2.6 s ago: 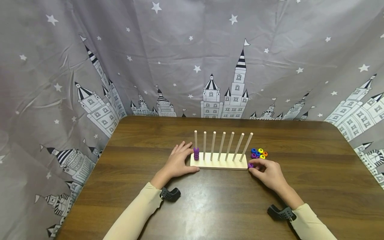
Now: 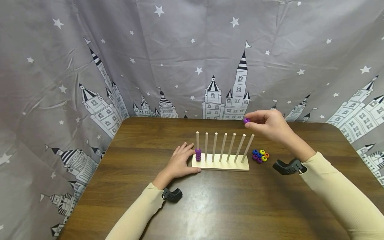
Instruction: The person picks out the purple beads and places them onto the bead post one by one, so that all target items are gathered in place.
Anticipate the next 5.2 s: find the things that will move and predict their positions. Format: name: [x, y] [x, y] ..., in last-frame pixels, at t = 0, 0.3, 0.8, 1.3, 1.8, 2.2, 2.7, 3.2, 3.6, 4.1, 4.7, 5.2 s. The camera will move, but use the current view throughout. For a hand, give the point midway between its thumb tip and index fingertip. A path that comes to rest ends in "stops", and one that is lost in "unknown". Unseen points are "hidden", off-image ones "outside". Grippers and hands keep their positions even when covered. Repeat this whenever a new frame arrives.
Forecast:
purple bead: [247, 121] [236, 121] [217, 121] [200, 126] [198, 131] [198, 133] [198, 135] [198, 135] [198, 147] stops
right hand: [238, 122] [227, 122] [209, 123] [192, 128] [189, 132] [189, 135] [189, 137] [189, 136] [190, 135] [201, 127] [236, 122] [253, 134]

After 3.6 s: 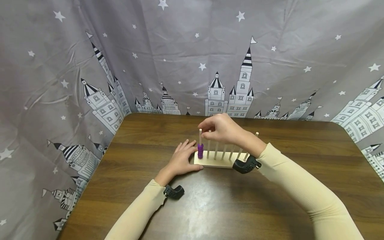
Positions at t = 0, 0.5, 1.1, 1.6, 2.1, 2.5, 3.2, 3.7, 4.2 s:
right hand: [193, 133] [204, 125] [240, 120] [257, 132] [259, 149] [258, 157] [253, 159] [249, 158] [246, 160]

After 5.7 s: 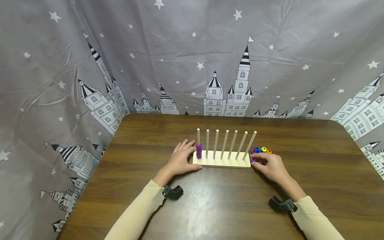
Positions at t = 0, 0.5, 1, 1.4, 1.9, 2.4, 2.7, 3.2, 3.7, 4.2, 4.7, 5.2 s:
purple bead: [253, 160] [253, 160] [253, 160] [253, 160] [253, 160] [253, 159] [253, 160] [253, 160] [255, 154] [261, 131] [254, 119] [239, 118]
right hand: [244, 160] [244, 160] [244, 160] [244, 160] [244, 159] [244, 160] [244, 160] [244, 160] [247, 154] [251, 133] [244, 120] [230, 119]

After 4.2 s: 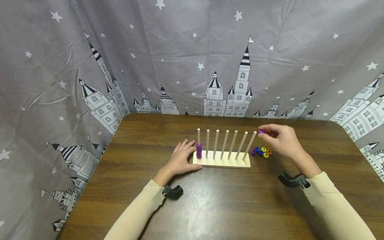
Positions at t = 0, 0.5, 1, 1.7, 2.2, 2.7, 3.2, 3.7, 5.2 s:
purple bead: [261, 131] [254, 120] [239, 118] [216, 120] [204, 123] [200, 126] [199, 128] [199, 132] [199, 142]
right hand: [251, 133] [244, 120] [231, 119] [207, 121] [195, 124] [192, 128] [191, 130] [191, 133] [203, 123]

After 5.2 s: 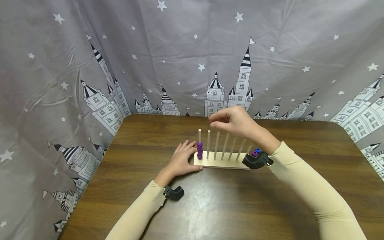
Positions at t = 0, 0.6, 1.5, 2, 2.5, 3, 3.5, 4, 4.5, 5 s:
right hand: [204, 124] [248, 127] [248, 151] [246, 154] [246, 155] [245, 157] stops

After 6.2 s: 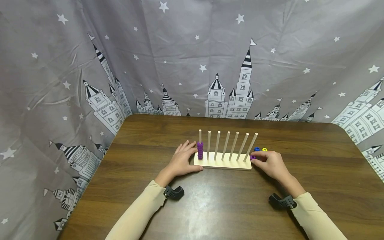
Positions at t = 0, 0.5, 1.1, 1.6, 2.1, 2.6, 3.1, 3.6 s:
purple bead: [253, 157] [256, 152] [257, 128] [244, 117] [227, 119] [210, 120] [201, 124] [199, 127]
right hand: [244, 158] [248, 152] [249, 129] [235, 118] [218, 120] [202, 122] [193, 124] [191, 128]

